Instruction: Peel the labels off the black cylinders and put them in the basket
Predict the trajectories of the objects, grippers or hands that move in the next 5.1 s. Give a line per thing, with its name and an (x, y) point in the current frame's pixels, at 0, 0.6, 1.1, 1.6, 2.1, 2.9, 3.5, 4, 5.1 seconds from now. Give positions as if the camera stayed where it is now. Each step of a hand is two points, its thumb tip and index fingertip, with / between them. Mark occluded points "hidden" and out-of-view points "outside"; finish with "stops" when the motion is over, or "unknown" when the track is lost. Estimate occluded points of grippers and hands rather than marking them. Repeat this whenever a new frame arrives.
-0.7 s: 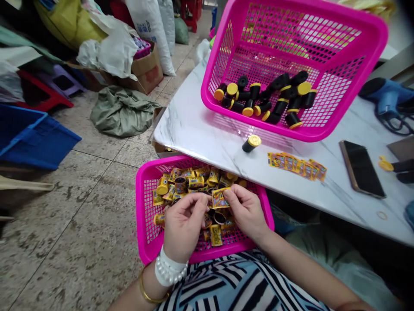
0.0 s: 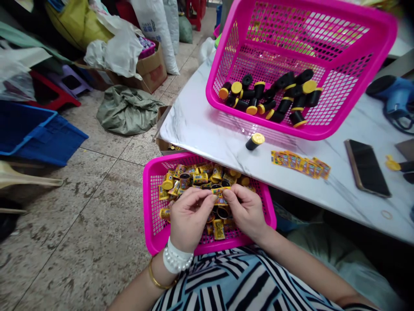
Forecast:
black cylinder with yellow cap: (255, 142) (255, 142) (252, 164) (232, 182) (229, 186) (226, 189) (231, 187) (249, 220) hidden
yellow printed label sleeve: (221, 197) (211, 197) (214, 189) (215, 184) (216, 187) (221, 189) (225, 186) (240, 214) hidden
left hand: (213, 196)/(215, 196) (211, 193)/(205, 199) (210, 186)/(203, 190) (214, 181)/(210, 184) (213, 182)/(208, 186) (234, 193)/(232, 186) (233, 190)/(232, 180) (240, 194)/(239, 196) (218, 210)/(209, 198)
right hand: (224, 191)/(229, 205) (232, 180)/(229, 181) (252, 170)/(249, 154) (235, 186)/(232, 173) (227, 193)/(226, 178) (231, 199)/(229, 178) (234, 195)/(236, 181) (252, 221)/(249, 206) (270, 113)/(277, 104)

